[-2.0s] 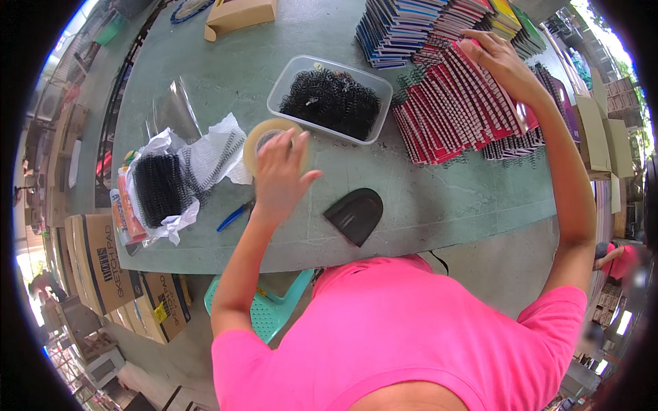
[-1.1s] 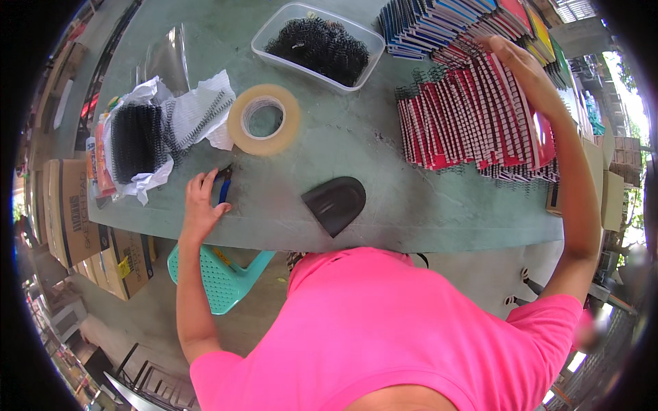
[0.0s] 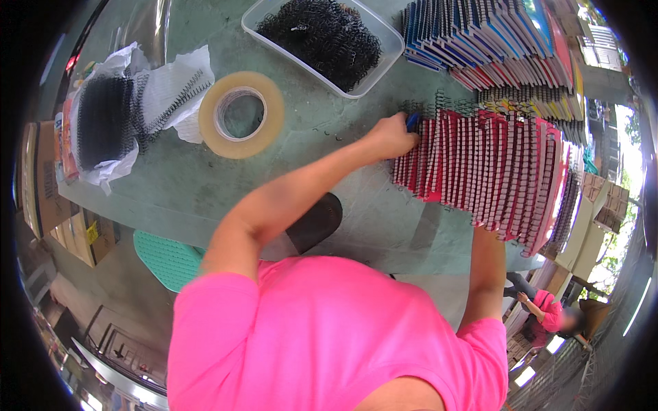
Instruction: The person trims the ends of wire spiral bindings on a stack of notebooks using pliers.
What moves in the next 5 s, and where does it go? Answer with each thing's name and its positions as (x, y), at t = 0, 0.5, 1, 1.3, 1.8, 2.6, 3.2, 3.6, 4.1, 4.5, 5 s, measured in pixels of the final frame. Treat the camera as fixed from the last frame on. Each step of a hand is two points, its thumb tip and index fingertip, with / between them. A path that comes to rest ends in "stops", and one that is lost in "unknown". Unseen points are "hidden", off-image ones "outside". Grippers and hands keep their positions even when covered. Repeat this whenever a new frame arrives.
blue-handled cutting pliers: (413, 121) (373, 120) (406, 123) (381, 120) (383, 124) (372, 121) (375, 123) (378, 121) (381, 126) (375, 131) (379, 126)
left hand: (409, 137)/(400, 123) (361, 135)/(368, 103) (400, 142)/(400, 136) (366, 136)/(372, 109) (361, 140)/(370, 117) (356, 135)/(363, 120) (360, 137)/(369, 121) (359, 136)/(370, 117) (354, 142)/(358, 129) (357, 140)/(363, 124) (356, 138)/(363, 123)
right hand: (514, 144)/(487, 129) (435, 86)/(413, 99) (423, 98)/(408, 106) (420, 111)/(407, 115) (415, 116)/(406, 118) (414, 114)/(409, 120) (413, 112)/(408, 119) (413, 112)/(409, 119) (411, 115)/(405, 120) (403, 115)/(397, 121) (406, 115)/(404, 119)

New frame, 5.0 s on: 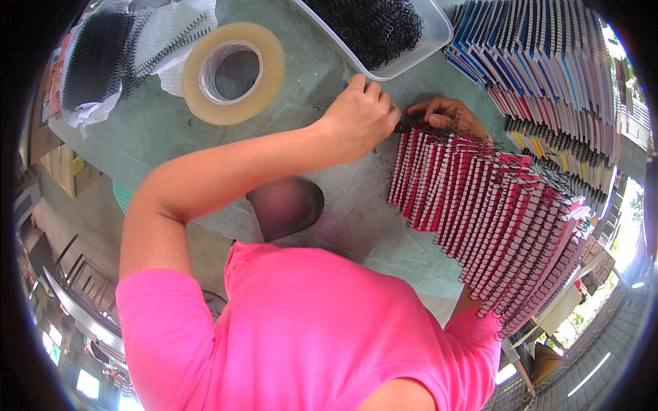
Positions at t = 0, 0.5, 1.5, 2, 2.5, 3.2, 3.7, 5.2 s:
blue-handled cutting pliers: (395, 125) (395, 124) (399, 129) (406, 132) (400, 131) (406, 132) (406, 140) (416, 146)
left hand: (364, 127)/(377, 112) (367, 121)/(382, 106) (370, 129)/(377, 117) (379, 131)/(398, 112) (369, 136)/(382, 119) (373, 140)/(388, 120) (379, 144)/(400, 123) (392, 153)/(403, 134)
right hand: (429, 119)/(425, 122) (437, 121)/(430, 123) (437, 121)/(428, 120) (438, 122)/(427, 120) (435, 121)/(424, 118) (437, 123)/(426, 121) (437, 123)/(431, 124) (470, 108)/(441, 123)

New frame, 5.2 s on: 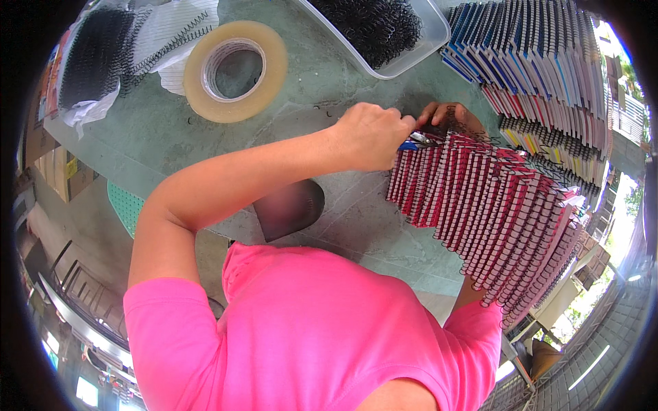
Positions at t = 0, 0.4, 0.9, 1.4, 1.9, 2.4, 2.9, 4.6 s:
blue-handled cutting pliers: (411, 142) (354, 121) (319, 113) (319, 113) (319, 113) (319, 113) (319, 113) (459, 183)
left hand: (387, 151)/(397, 132) (345, 141)/(345, 108) (384, 153)/(408, 123) (394, 140)/(394, 132) (436, 101)/(451, 99) (440, 42)/(453, 34) (456, 152)/(436, 140) (466, 216)/(452, 188)
right hand: (461, 105)/(433, 120) (458, 114)/(437, 121) (463, 111)/(437, 113) (465, 88)/(443, 95) (481, 71)/(436, 72) (501, 78)/(445, 81) (511, 86)/(441, 102) (500, 78)/(457, 101)

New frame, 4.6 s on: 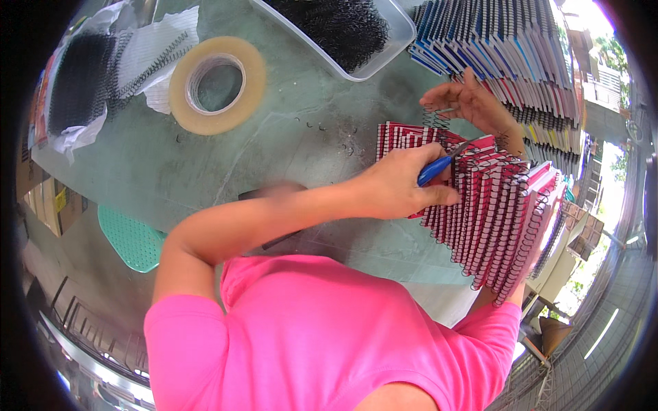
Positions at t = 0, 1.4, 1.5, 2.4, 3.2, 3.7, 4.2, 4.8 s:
blue-handled cutting pliers: (440, 164) (401, 120) (414, 119) (429, 123) (433, 126) (433, 135) stops
left hand: (452, 197)/(435, 174) (373, 131)/(384, 112) (387, 121)/(399, 105) (402, 125)/(408, 113) (409, 125)/(420, 108) (401, 140)/(412, 123) (404, 133)/(420, 118) (401, 140)/(419, 121)
right hand: (468, 68)/(430, 95) (457, 103)/(425, 116) (458, 100)/(424, 110) (462, 100)/(427, 110) (475, 91)/(434, 105) (474, 95)/(439, 111) stops

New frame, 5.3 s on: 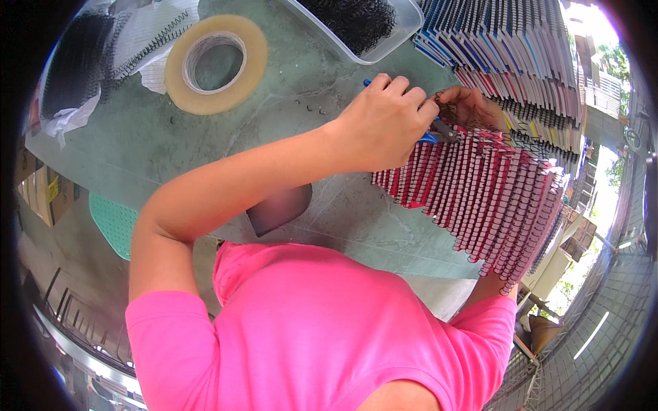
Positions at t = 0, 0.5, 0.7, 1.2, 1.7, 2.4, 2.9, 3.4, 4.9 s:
blue-handled cutting pliers: (434, 130) (440, 133) (443, 132) (409, 133) (299, 127) stops
stack of red spiral notebooks: (470, 192) (472, 195) (470, 190) (471, 190) (464, 185) (460, 176) (457, 163) (457, 163) (453, 176)
bunch of black wire clippings: hidden hidden hidden (451, 114) (447, 106) (460, 94) (449, 86) (438, 80) (418, 74)
left hand: (400, 133)/(419, 112) (403, 140)/(421, 117) (407, 133)/(427, 111) (392, 152)/(381, 131) (353, 101)/(368, 74) (350, 121)/(349, 106) (361, 189)/(364, 163) (332, 172)/(339, 155) (356, 81)/(363, 64)
right hand: (479, 89)/(440, 99) (480, 90)/(441, 100) (475, 85)/(435, 100) (476, 113)/(448, 107) (445, 116)/(448, 113) (452, 80)/(445, 76) (440, 88)/(433, 86) (422, 67)/(412, 68) (444, 54)/(401, 54)

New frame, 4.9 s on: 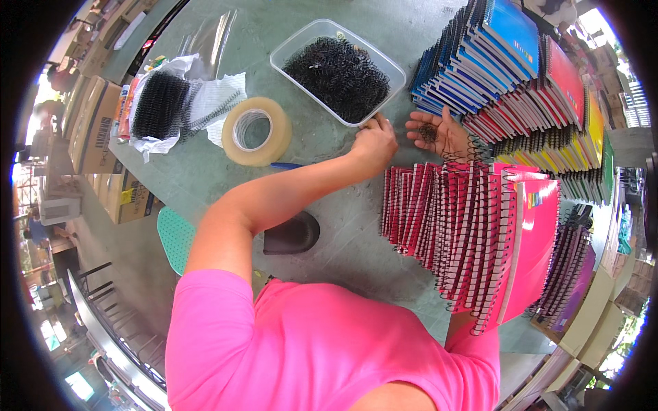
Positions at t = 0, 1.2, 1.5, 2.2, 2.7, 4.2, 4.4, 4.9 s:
blue-handled cutting pliers: (290, 165) (290, 165) (290, 165) (290, 165) (312, 174) (394, 130) (377, 160) (388, 177)
stack of red spiral notebooks: (471, 228) (474, 227) (475, 231) (473, 237) (455, 227) stops
left hand: (373, 144)/(377, 129) (407, 97)/(392, 77) (428, 151)/(444, 148) (505, 169)/(499, 169) (314, 193)/(324, 163) (433, 155)/(425, 131) (408, 179)/(412, 146) (401, 188)/(410, 161)
right hand: (446, 106)/(412, 116) (512, 157)/(467, 151) (551, 229)/(507, 193) (559, 231)/(535, 201) (593, 130)/(562, 100) (534, 182)/(538, 137) (533, 54)/(511, 80) (439, 80)/(438, 159)

